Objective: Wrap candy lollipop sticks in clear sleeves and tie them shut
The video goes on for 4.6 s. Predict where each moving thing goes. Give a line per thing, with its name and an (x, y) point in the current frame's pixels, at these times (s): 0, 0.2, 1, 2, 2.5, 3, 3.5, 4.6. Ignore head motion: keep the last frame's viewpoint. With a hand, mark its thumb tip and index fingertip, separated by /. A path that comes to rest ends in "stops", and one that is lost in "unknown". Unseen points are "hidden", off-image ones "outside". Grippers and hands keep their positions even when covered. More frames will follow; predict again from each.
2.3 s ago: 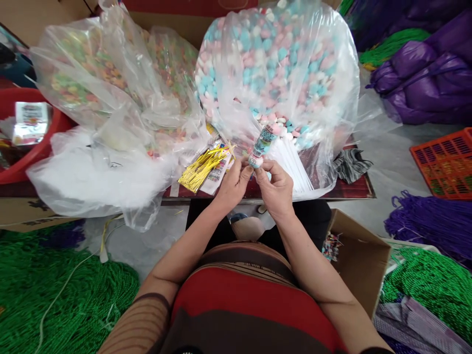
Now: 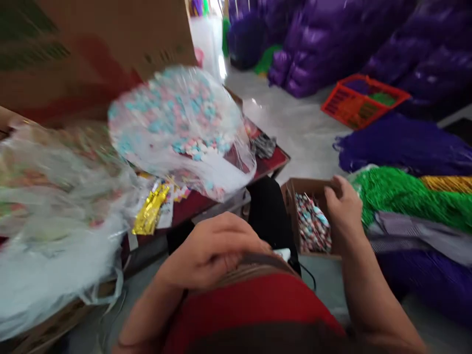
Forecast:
left hand: (239, 255)/(245, 251) (268, 345)/(260, 327) (166, 246)/(170, 235) (139, 230)/(135, 228) (140, 232)/(134, 226) (154, 241)/(148, 244) (159, 243)/(151, 244) (158, 236)/(147, 241)
right hand: (324, 191)/(328, 179) (318, 189)/(319, 179) (271, 214)/(267, 209) (239, 246)/(237, 243) (239, 241)/(237, 242) (243, 250)/(247, 246) (242, 250)/(242, 251) (243, 243)/(241, 240)

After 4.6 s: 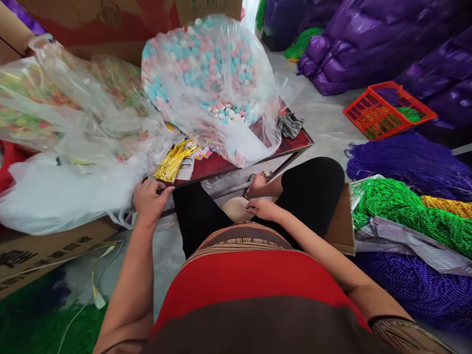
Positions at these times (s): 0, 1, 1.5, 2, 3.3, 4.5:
grey and black striped cloth: (290, 124) (290, 124) (290, 124) (290, 124) (285, 128) (304, 169)
left hand: (171, 186)/(160, 187) (174, 185)/(170, 186) (174, 186)/(167, 186) (165, 178)/(161, 185) (158, 166)/(157, 178) (157, 167)/(154, 177)
right hand: (248, 211)/(246, 209) (253, 213)/(252, 213) (250, 210)/(247, 211) (249, 202)/(246, 204) (285, 122)/(290, 125) (299, 170)/(295, 168)

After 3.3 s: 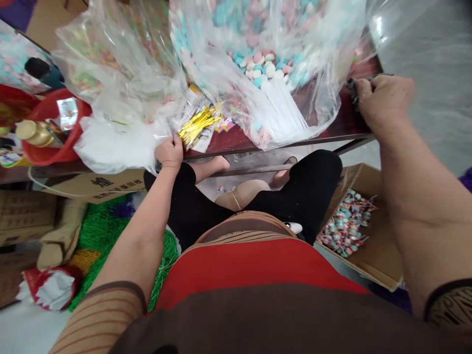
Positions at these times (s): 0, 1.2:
grey and black striped cloth: (355, 93) (357, 167)
right hand: (358, 83)/(368, 88) (345, 166)/(343, 162)

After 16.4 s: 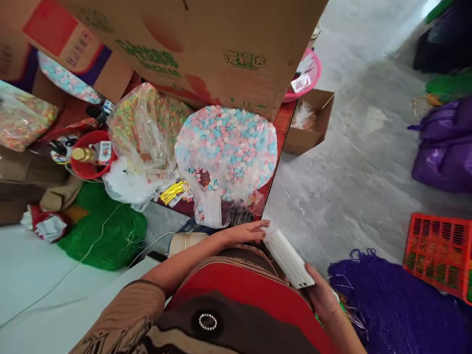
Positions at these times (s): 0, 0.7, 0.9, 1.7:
white power bank with black cable: (287, 256) (234, 191) (221, 192) (206, 207)
left hand: (269, 234)/(271, 223) (200, 237)/(203, 235) (193, 238)/(197, 236) (211, 181)/(210, 182)
right hand: (305, 258)/(288, 268) (240, 198)/(239, 186) (220, 197)/(222, 183) (208, 215)/(207, 201)

